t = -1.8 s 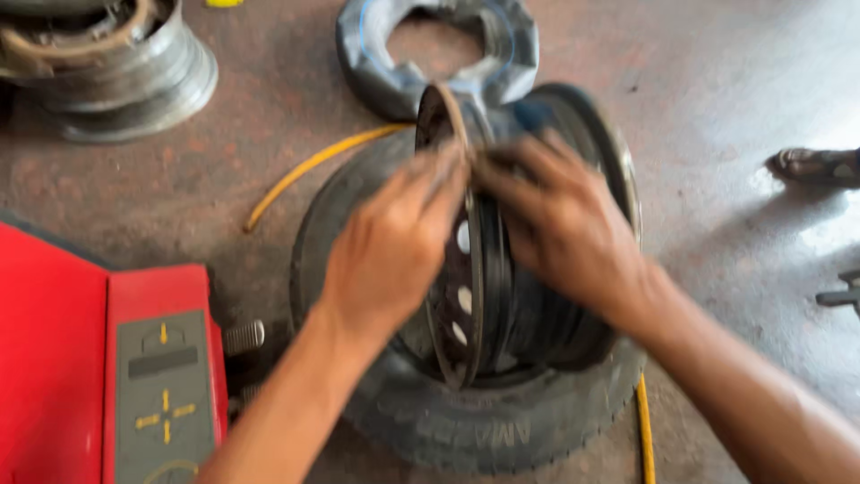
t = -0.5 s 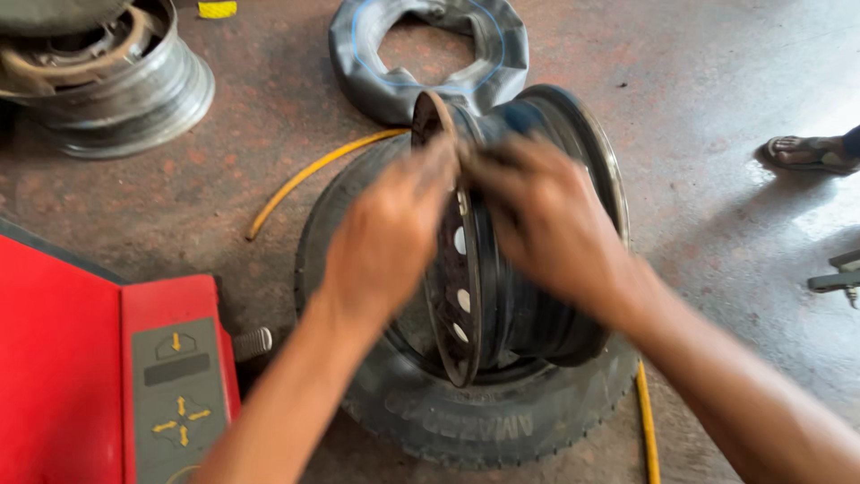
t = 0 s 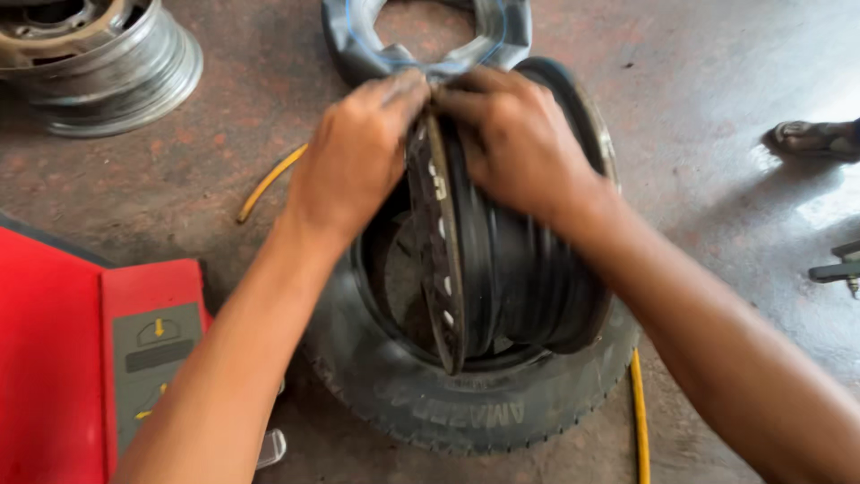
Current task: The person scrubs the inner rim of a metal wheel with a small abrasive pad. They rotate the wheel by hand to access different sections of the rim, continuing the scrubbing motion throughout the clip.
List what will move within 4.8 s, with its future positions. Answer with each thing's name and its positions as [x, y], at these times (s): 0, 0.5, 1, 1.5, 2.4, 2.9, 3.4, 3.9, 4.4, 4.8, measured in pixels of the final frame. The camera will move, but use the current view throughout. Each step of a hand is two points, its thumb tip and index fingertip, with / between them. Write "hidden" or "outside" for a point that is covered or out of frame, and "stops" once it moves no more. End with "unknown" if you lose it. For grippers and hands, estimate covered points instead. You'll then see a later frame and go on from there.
black steel wheel rim: [511, 222] [510, 206] [518, 221] [511, 188] [509, 212] [518, 217] [511, 189] [508, 182] [510, 213] [513, 219]
small brown sandpaper piece: [433, 91] [441, 158] [417, 88] [527, 112] [436, 130] [432, 92] [452, 178] [452, 173] [428, 101] [434, 107]
left hand: [403, 124]/[426, 80] [413, 201]/[437, 161] [385, 104]/[407, 56] [478, 280]/[482, 278] [404, 165]/[416, 111] [402, 135]/[417, 87] [421, 219]/[435, 168] [425, 215]/[432, 179] [406, 127]/[411, 112] [409, 129]/[412, 118]
right hand: [468, 129]/[431, 92] [484, 205]/[441, 162] [458, 102]/[417, 70] [569, 135]/[545, 99] [495, 174]/[439, 121] [471, 118]/[426, 74] [499, 220]/[451, 169] [493, 216]/[454, 171] [471, 129]/[433, 87] [474, 134]/[435, 97]

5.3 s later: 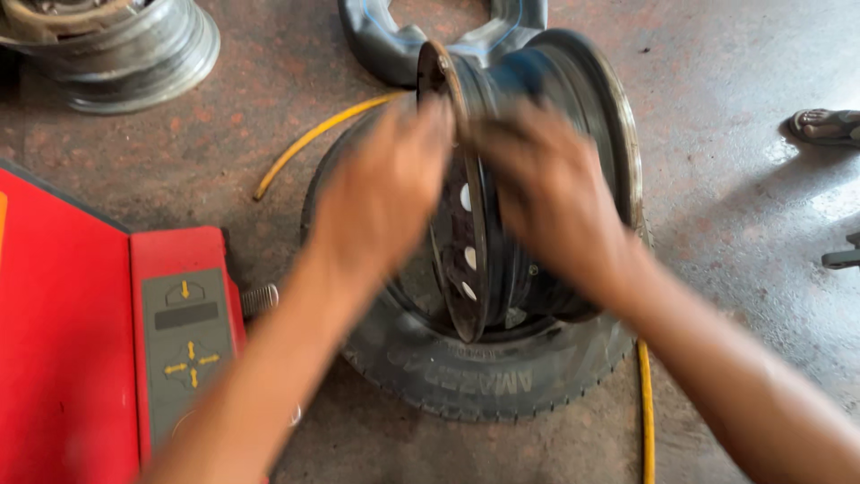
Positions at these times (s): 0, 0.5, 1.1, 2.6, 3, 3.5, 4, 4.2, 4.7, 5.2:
black steel wheel rim: [527, 186] [525, 190] [530, 188] [533, 185] [535, 195] [527, 165] [536, 180] [527, 181] [528, 173] [532, 194]
small brown sandpaper piece: [461, 128] [471, 223] [459, 108] [458, 84] [455, 81] [538, 81] [494, 148] [491, 178] [470, 80] [486, 146]
left hand: [420, 154]/[435, 123] [447, 231]/[458, 189] [433, 162]/[446, 124] [419, 172]/[453, 108] [438, 144]/[447, 79] [508, 269]/[498, 274] [463, 187]/[480, 122] [469, 209]/[483, 160] [448, 133]/[459, 85] [452, 190]/[466, 141]
right hand: [509, 169]/[468, 131] [508, 216]/[472, 191] [501, 146]/[467, 110] [502, 146]/[466, 99] [487, 104]/[449, 67] [580, 91]/[556, 62] [519, 172]/[490, 134] [524, 206]/[494, 162] [515, 144]/[481, 96] [521, 179]/[478, 139]

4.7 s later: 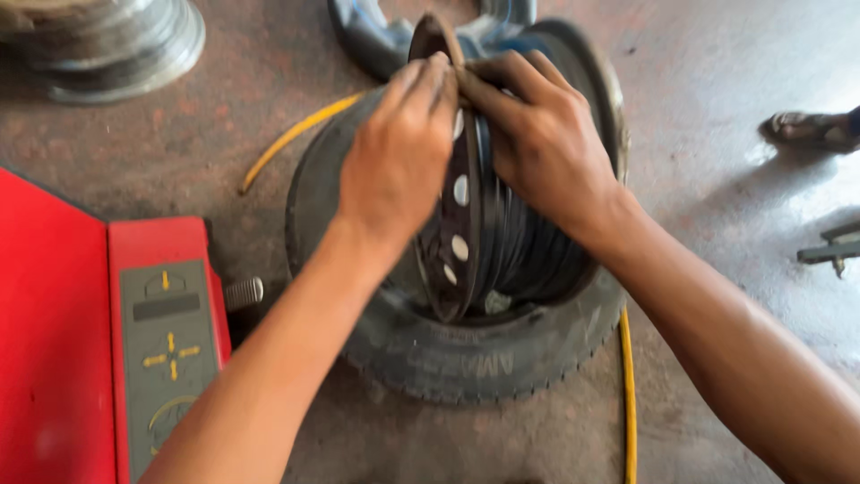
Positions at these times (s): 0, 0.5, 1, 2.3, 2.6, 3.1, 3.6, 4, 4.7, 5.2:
black steel wheel rim: [516, 168] [519, 188] [512, 189] [515, 180] [518, 195] [512, 183] [511, 175] [520, 167] [517, 174] [510, 169]
small brown sandpaper piece: [457, 75] [473, 140] [467, 127] [459, 100] [450, 101] [459, 134] [463, 166] [466, 122] [463, 130] [466, 173]
left hand: [436, 129]/[447, 81] [440, 184]/[454, 136] [439, 159]/[453, 113] [435, 152]/[446, 106] [426, 160]/[438, 113] [426, 171]/[437, 123] [437, 201]/[451, 157] [433, 170]/[445, 128] [444, 183]/[452, 143] [443, 209]/[452, 165]
right hand: [503, 139]/[468, 91] [508, 174]/[466, 133] [504, 179]/[467, 135] [498, 164]/[462, 116] [500, 170]/[460, 119] [506, 189]/[468, 137] [517, 200]/[469, 156] [517, 182]/[480, 130] [504, 176]/[463, 139] [507, 197]/[467, 159]

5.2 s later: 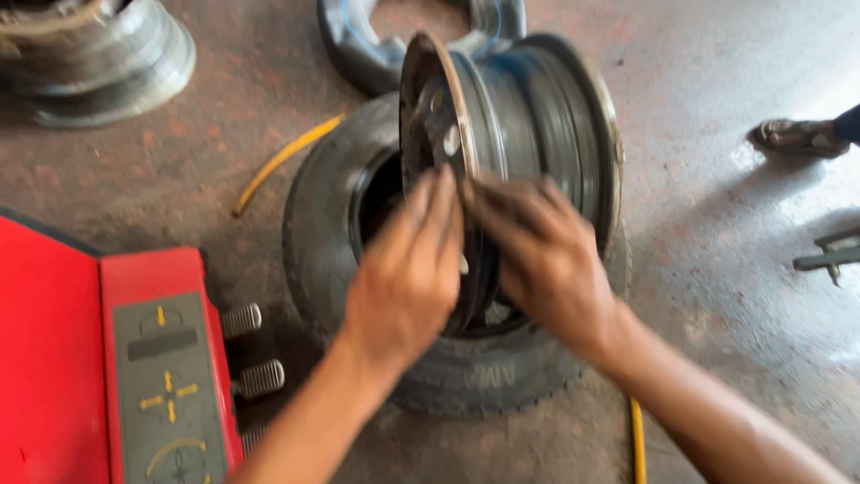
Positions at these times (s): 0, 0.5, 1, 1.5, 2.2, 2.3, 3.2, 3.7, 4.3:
black steel wheel rim: [508, 181] [518, 178] [518, 196] [514, 169] [516, 181] [511, 178] [514, 203] [516, 190] [518, 184]
small brown sandpaper piece: [462, 186] [458, 103] [444, 52] [600, 74] [488, 133] [474, 149] [449, 88] [477, 90] [468, 80]
left hand: [439, 223]/[448, 177] [437, 154]/[445, 109] [425, 72]/[433, 39] [484, 303]/[473, 298] [455, 178]/[479, 112] [452, 199]/[468, 141] [431, 132]/[438, 103] [424, 105]/[455, 54] [466, 79]/[459, 72]
right hand: [504, 210]/[464, 172] [508, 158]/[464, 117] [483, 63]/[441, 28] [610, 100]/[598, 58] [508, 185]/[479, 136] [509, 217]/[476, 163] [494, 130]/[458, 87] [481, 107]/[468, 70] [475, 135]/[466, 87]

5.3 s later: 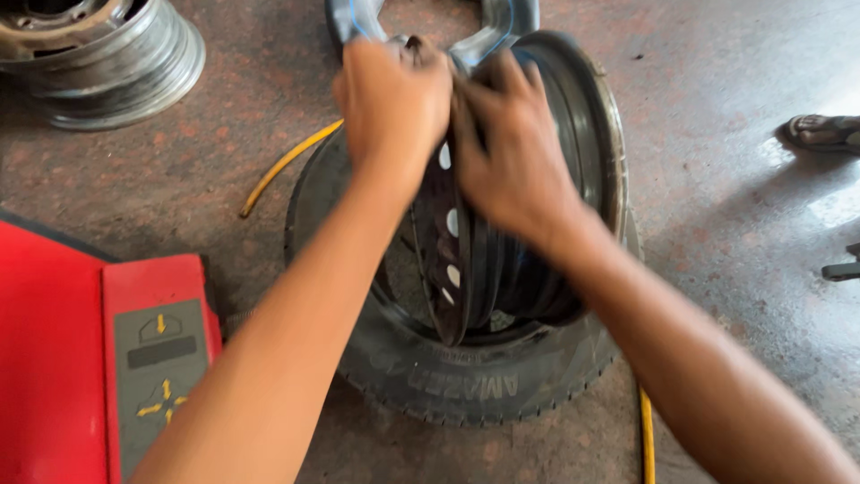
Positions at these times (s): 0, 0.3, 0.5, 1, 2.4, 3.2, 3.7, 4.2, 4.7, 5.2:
black steel wheel rim: [513, 188] [506, 165] [507, 178] [504, 186] [507, 180] [505, 191] [502, 191] [504, 190] [504, 183] [507, 184]
small brown sandpaper piece: [451, 67] [454, 128] [442, 69] [454, 146] [452, 9] [454, 85] [463, 140] [453, 95] [438, 129] [434, 73]
left hand: [439, 32]/[426, 76] [452, 126]/[438, 162] [441, 62]/[433, 107] [454, 143]/[442, 159] outside [438, 133]/[455, 87] [429, 178]/[448, 114] [428, 162]/[438, 108] [424, 188]/[430, 132] [417, 139]/[430, 89]
right hand: [462, 109]/[450, 76] [466, 203]/[460, 152] [457, 128]/[450, 76] [456, 200]/[453, 143] [456, 29]/[448, 12] [505, 147]/[461, 99] [509, 182]/[465, 127] [508, 170]/[461, 115] [499, 172]/[442, 128] [491, 128]/[440, 75]

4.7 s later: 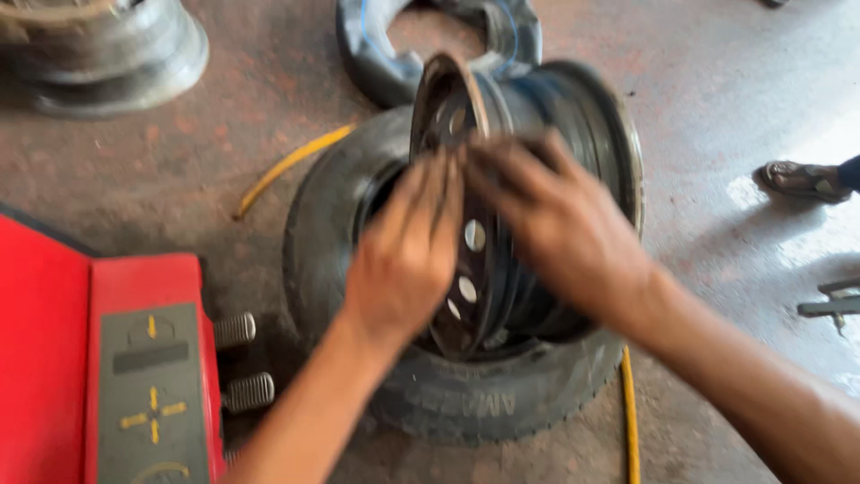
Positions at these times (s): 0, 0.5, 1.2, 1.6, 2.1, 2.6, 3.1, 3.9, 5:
small brown sandpaper piece: [464, 148] [463, 94] [473, 98] [483, 125] [468, 74] [459, 51] [615, 167] [485, 154] [485, 122]
left hand: [444, 203]/[457, 150] [439, 155]/[456, 109] [443, 150]/[464, 111] [450, 171]/[467, 141] [436, 112]/[453, 93] [421, 76]/[450, 33] [486, 310]/[472, 308] [467, 211]/[482, 136] [449, 163]/[481, 116]
right hand: [519, 193]/[468, 147] [513, 150]/[471, 97] [511, 154]/[477, 105] [521, 178]/[487, 123] [497, 118]/[467, 71] [490, 58]/[460, 35] [646, 162]/[611, 152] [520, 222]/[484, 158] [523, 205]/[482, 145]

